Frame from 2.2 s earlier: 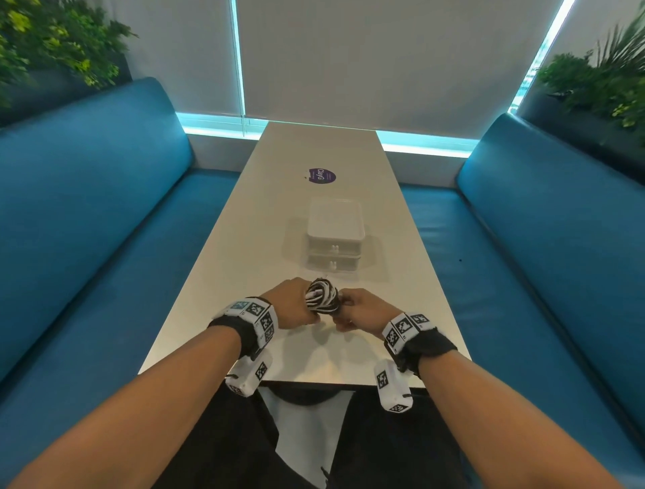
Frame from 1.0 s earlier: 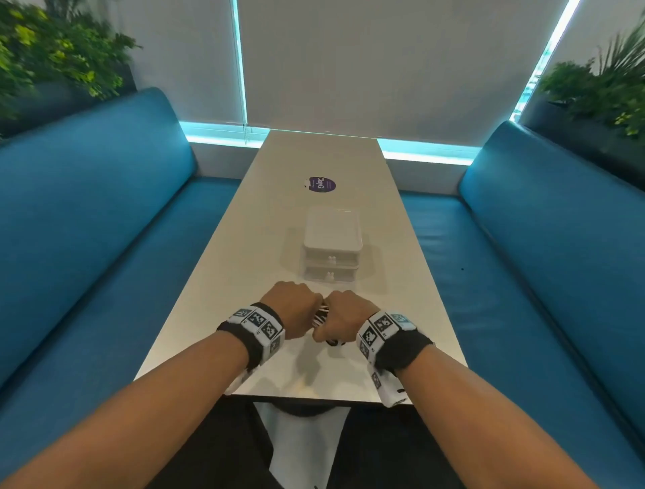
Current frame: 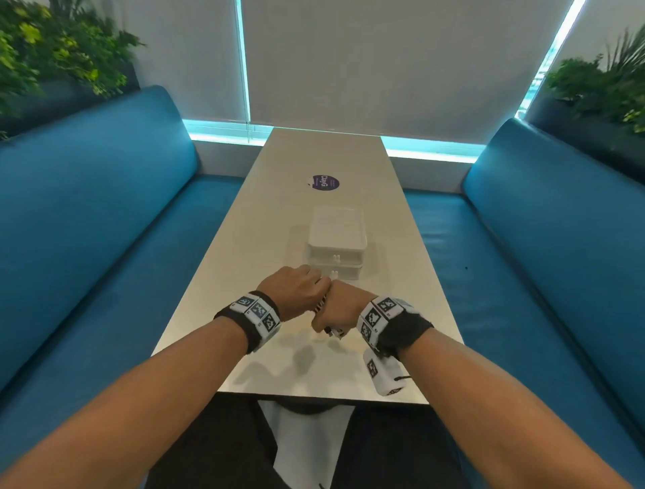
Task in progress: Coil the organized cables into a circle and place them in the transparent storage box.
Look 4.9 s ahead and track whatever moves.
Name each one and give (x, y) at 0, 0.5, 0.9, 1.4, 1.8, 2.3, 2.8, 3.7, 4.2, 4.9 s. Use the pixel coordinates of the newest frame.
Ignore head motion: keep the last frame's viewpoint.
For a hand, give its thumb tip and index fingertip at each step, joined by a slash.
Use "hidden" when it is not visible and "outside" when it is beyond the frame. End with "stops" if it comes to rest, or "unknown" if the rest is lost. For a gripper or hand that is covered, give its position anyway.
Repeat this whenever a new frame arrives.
coiled black and white cables: (324, 311) (330, 290) (333, 275) (338, 256) (327, 247) (330, 266) (333, 268) (333, 269) (336, 274) (328, 313)
transparent storage box drawer: (337, 271) (337, 271) (337, 271) (337, 271) (337, 271) (331, 294) (332, 299) (337, 339) (324, 341) (324, 341)
left hand: (295, 300)/(308, 292) (311, 293)/(313, 292) (313, 307)/(317, 306) (298, 301)/(299, 288) (314, 308)/(313, 308) (332, 300)/(317, 318) (338, 303)/(326, 321) (317, 332)/(302, 343) (309, 310)/(318, 259) (309, 311)/(316, 261)
right hand: (315, 329)/(324, 320) (325, 305)/(327, 305) (332, 317)/(335, 316) (346, 266)/(348, 259) (339, 257)/(340, 253) (341, 278)/(337, 266) (347, 282)/(342, 271) (346, 282)/(343, 274) (343, 285)/(345, 280) (341, 311)/(346, 320)

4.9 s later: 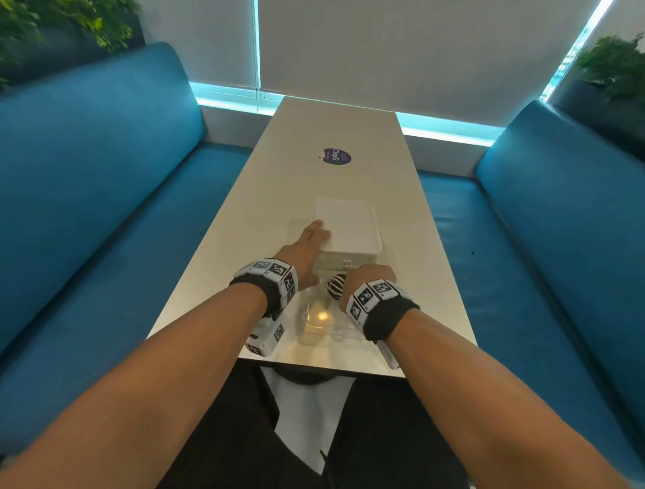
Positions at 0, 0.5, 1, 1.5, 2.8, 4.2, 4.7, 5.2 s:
coiled black and white cables: (338, 286) (332, 279) (327, 285) (333, 285) (342, 290) (343, 285) (344, 277) (338, 272)
transparent storage box drawer: (329, 318) (329, 318) (329, 318) (329, 318) (329, 318) (349, 294) (347, 283) (348, 276)
left hand: (317, 284)/(326, 234) (326, 276)/(328, 231) (327, 275)/(329, 233) (324, 270)/(327, 228) (322, 272)/(341, 224) (329, 286)/(340, 224) (330, 279)/(340, 223) (321, 258)/(337, 222)
right hand: (350, 286)/(356, 294) (330, 280)/(340, 282) (333, 294)/(336, 299) (328, 286)/(333, 289) (348, 281)/(362, 278) (341, 276)/(365, 293) (337, 271)/(357, 274) (348, 267)/(376, 269)

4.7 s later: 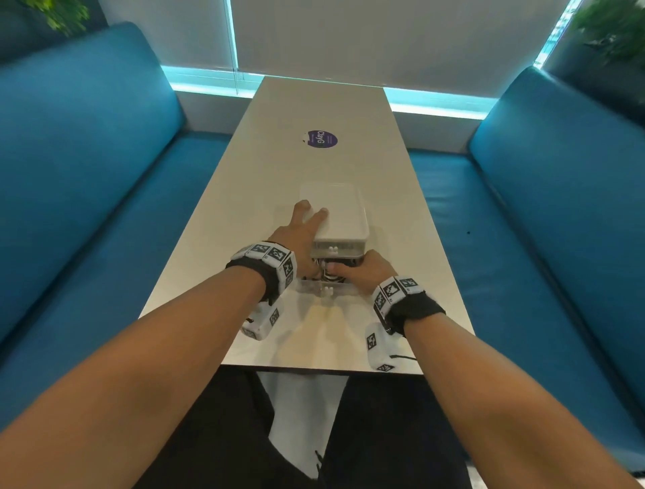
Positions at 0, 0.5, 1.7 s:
transparent storage box drawer: (329, 282) (330, 273) (327, 264)
left hand: (316, 274)/(324, 212) (306, 251)/(321, 212) (305, 261)/(315, 213)
right hand: (323, 264)/(346, 265) (335, 259)/(365, 258) (351, 271)/(354, 256)

